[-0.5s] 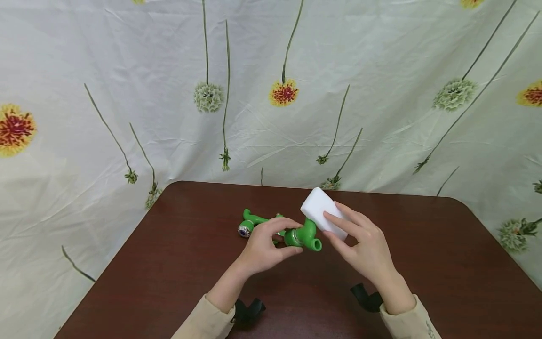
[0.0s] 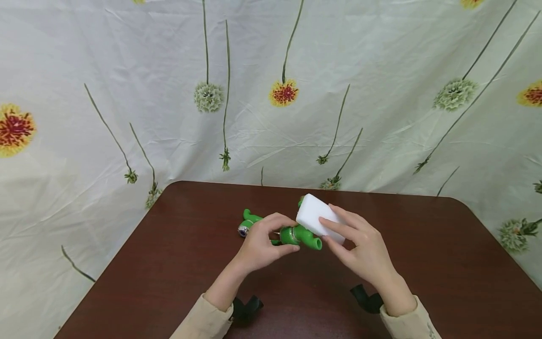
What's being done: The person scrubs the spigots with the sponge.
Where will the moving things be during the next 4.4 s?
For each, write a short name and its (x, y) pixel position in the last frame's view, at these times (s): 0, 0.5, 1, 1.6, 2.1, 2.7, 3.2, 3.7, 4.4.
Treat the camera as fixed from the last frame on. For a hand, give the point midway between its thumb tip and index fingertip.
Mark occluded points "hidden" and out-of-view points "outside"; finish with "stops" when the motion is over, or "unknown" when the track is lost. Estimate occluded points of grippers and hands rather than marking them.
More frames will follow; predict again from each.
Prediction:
green spigot with chrome knob: (302, 234) (294, 228) (294, 230) (295, 234) (290, 228) stops
left hand: (288, 237) (280, 225) (284, 227) (289, 233) (284, 225) stops

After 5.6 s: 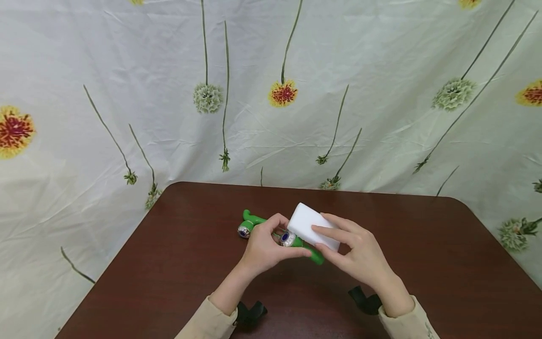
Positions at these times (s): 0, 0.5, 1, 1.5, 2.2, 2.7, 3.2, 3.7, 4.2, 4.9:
white rectangular sponge: (313, 227) (315, 225) (319, 219) (309, 225) (327, 213) (317, 218) (319, 217) (320, 217) (318, 218) (316, 220)
green spigot with chrome knob: (298, 242) (294, 234) (293, 226) (288, 232) (297, 224) (295, 227) (296, 229) (295, 227) (299, 232) (300, 230)
left hand: (289, 242) (287, 234) (283, 229) (282, 233) (280, 231) (280, 230) (281, 229) (283, 227) (283, 231) (283, 232)
right hand: (306, 237) (308, 237) (311, 229) (302, 235) (317, 223) (308, 229) (309, 227) (310, 227) (310, 228) (307, 232)

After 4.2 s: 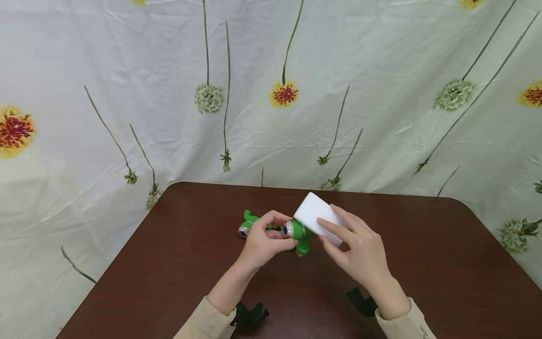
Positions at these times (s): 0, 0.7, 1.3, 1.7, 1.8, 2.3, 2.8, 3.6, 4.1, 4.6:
white rectangular sponge: (318, 218) (316, 220) (324, 216) (316, 221) (318, 219) (320, 220) (321, 220) (335, 214) (337, 220) (338, 225)
green spigot with chrome knob: (300, 232) (300, 229) (306, 228) (296, 226) (299, 227) (293, 211) (279, 197) (239, 191) (225, 199) (221, 207)
left hand: (283, 231) (284, 232) (283, 230) (283, 229) (284, 230) (271, 218) (256, 210) (219, 201) (205, 208) (200, 214)
right hand: (311, 228) (307, 231) (314, 227) (309, 232) (311, 230) (311, 231) (314, 229) (326, 221) (327, 225) (328, 230)

